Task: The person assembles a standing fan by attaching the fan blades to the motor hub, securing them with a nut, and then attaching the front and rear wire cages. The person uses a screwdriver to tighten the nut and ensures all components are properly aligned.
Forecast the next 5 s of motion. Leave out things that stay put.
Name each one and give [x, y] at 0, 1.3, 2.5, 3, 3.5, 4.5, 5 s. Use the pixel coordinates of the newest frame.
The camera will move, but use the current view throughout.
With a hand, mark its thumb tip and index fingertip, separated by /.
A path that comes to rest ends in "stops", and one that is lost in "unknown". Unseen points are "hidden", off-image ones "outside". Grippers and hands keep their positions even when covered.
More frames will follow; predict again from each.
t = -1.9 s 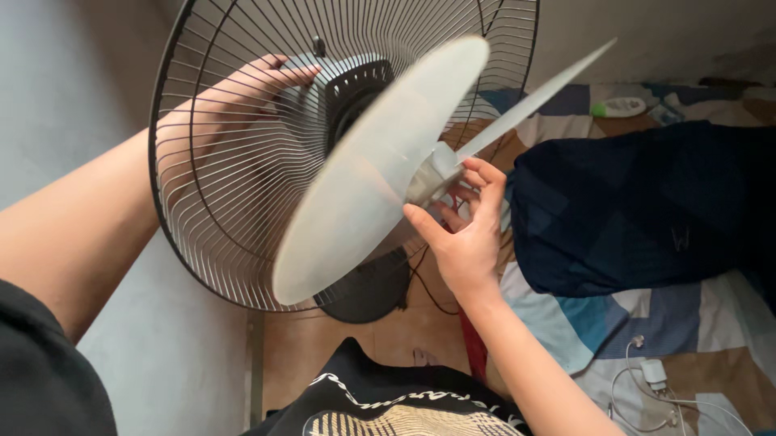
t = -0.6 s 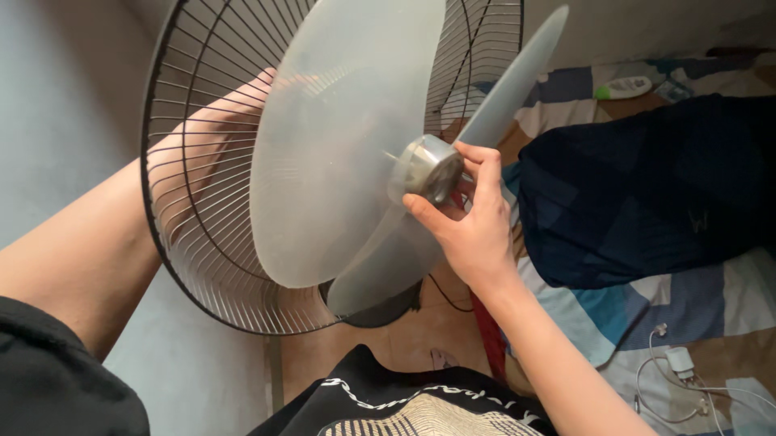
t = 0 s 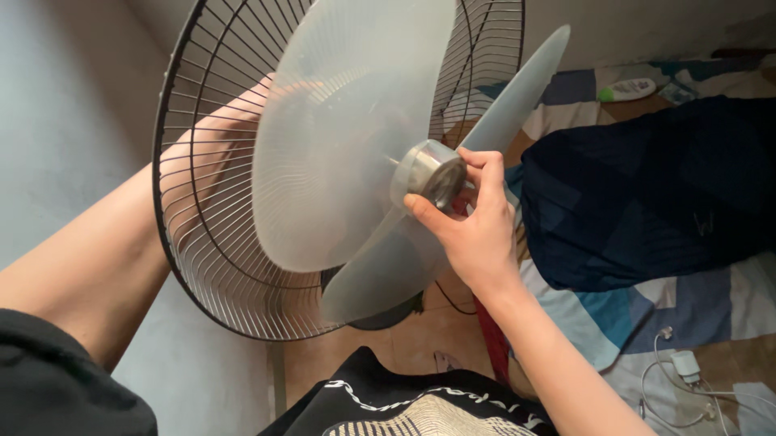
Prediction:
translucent three-blade fan propeller: [430, 177] [431, 163] [410, 165] [413, 168] [409, 157] [392, 148] [392, 148]
black standing fan with rear wire cage: [349, 133] [365, 126] [349, 137] [359, 131] [355, 126] [336, 127] [329, 117]
left hand: [295, 90]/[302, 93] [298, 92]/[326, 91] [304, 90]/[321, 98] [333, 88]/[325, 87] [327, 76]/[323, 82] [151, 214]/[147, 206] [165, 220]/[171, 216]
right hand: [410, 200]/[459, 153] [399, 193]/[450, 141] [396, 167]/[429, 147] [443, 131]/[431, 176] [437, 153]/[444, 175] [464, 54]/[480, 42] [468, 22]/[457, 14]

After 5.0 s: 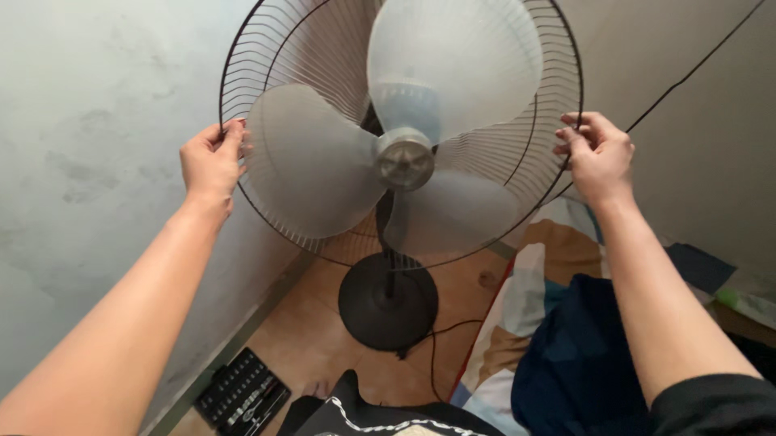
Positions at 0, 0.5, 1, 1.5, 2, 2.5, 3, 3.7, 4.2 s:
translucent three-blade fan propeller: [404, 161] [404, 161] [404, 161] [404, 161] [404, 161] [364, 152] [372, 143] [433, 115] [438, 98]
black standing fan with rear wire cage: [400, 131] [387, 137] [366, 118] [354, 109] [366, 122] [371, 114] [376, 104] [461, 68] [471, 55]
left hand: [238, 125]/[245, 126] [239, 106]/[246, 110] [247, 75]/[252, 81] [252, 66]/[258, 71] [229, 90]/[206, 78] [403, 174]/[341, 133] [407, 167]/[347, 127] [454, 142]/[394, 114] [454, 119]/[398, 90]
right hand: [568, 129]/[564, 118] [562, 152]/[558, 141] [557, 149]/[555, 137] [553, 157]/[553, 145] [553, 148]/[559, 150] [563, 140]/[555, 138] [623, 82]/[558, 126] [477, 26]/[468, 58] [465, 37]/[458, 62]

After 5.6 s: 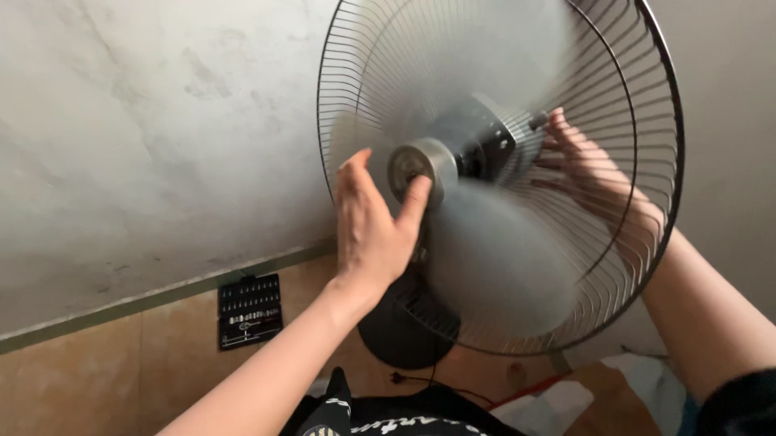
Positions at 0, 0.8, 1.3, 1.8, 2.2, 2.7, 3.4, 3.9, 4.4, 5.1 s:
translucent three-blade fan propeller: [421, 172] [456, 197] stops
black standing fan with rear wire cage: [483, 148] [492, 171] stops
left hand: [426, 183]/[368, 151] [365, 263]/[363, 266] [330, 315]/[327, 326] outside/[375, 378] outside outside outside outside outside outside
right hand: [545, 146]/[536, 154] [705, 322]/[704, 328] outside outside outside outside outside outside outside outside

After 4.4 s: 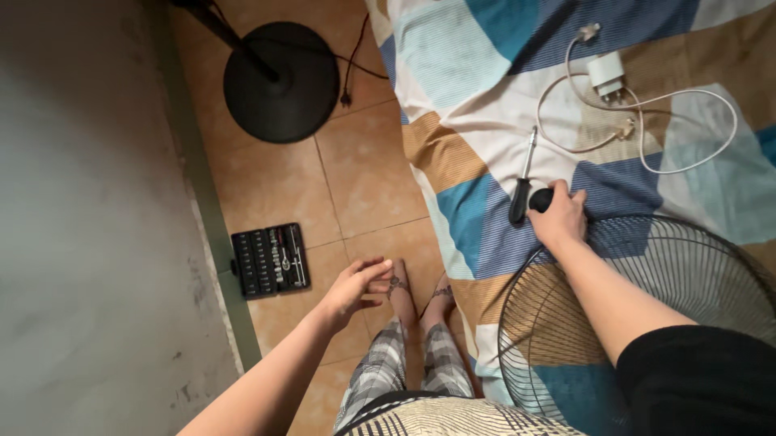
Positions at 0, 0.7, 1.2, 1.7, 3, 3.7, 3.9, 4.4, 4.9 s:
black standing fan with rear wire cage: [255, 61] [255, 61] [255, 61] [255, 61] [255, 61] [255, 61] [255, 61] [255, 61] outside
left hand: [386, 264]/[383, 260] [328, 241]/[356, 221] outside/[76, 418] outside unknown
right hand: [529, 214]/[552, 187] [382, 235]/[386, 217] outside/[117, 434] outside unknown

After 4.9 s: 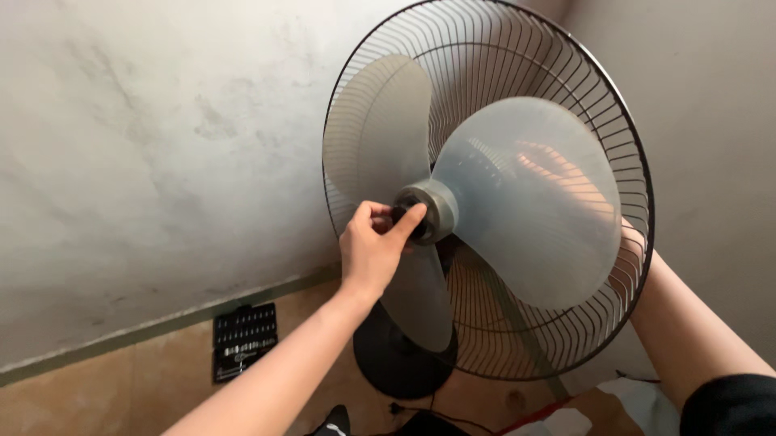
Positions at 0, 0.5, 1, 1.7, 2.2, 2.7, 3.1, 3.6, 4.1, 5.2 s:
black standing fan with rear wire cage: [479, 184] [472, 177] [470, 172] [469, 173] [471, 178] [471, 178] [468, 174] stops
round black blade cap nut: [409, 217] [403, 212] [392, 199] [389, 198] [396, 203] stops
left hand: [421, 211]/[396, 218] [402, 191]/[394, 214] [400, 190]/[383, 201] [401, 206]/[380, 178] [412, 211]/[393, 189] [415, 213]/[396, 188] [410, 214]/[388, 180] [406, 206]/[382, 186] [409, 211]/[392, 183] [387, 177]/[383, 200]
right hand: [584, 213]/[563, 213] [537, 189]/[521, 190] [514, 165]/[501, 167] [515, 167]/[504, 168] [513, 172]/[502, 173] [511, 173]/[502, 174] [511, 172]/[503, 173] [509, 172]/[503, 172] [510, 172]/[505, 172] [513, 172]/[511, 171]

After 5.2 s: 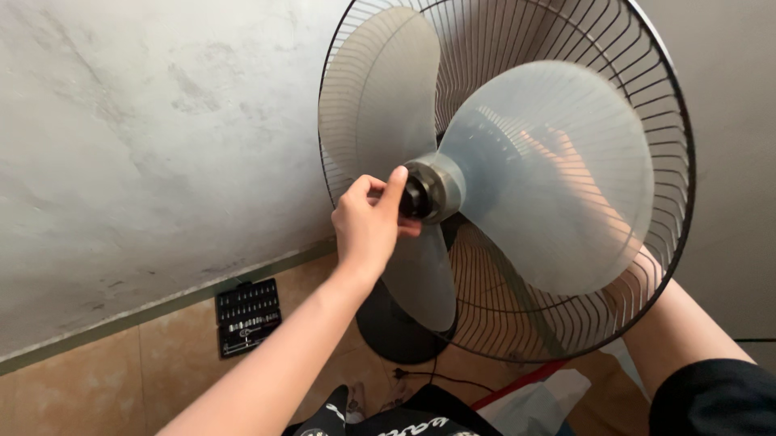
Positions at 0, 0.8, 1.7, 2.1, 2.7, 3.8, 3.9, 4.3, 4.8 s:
black standing fan with rear wire cage: [487, 162] [474, 172] [474, 172] [464, 183] [453, 195] [440, 194] [441, 192] stops
round black blade cap nut: [413, 197] [411, 201] [440, 243] [423, 244] [431, 248] [448, 287] [430, 270] [443, 257] [425, 251]
left hand: [405, 170]/[398, 194] [412, 190]/[394, 220] [438, 225]/[408, 253] unknown
right hand: [534, 159]/[530, 157] [571, 147]/[575, 140] [417, 254]/[444, 230] [409, 244]/[440, 252] [413, 230]/[445, 262] [470, 313]/[435, 259] [451, 305]/[417, 249] [450, 267]/[457, 262] [412, 251]/[441, 258]

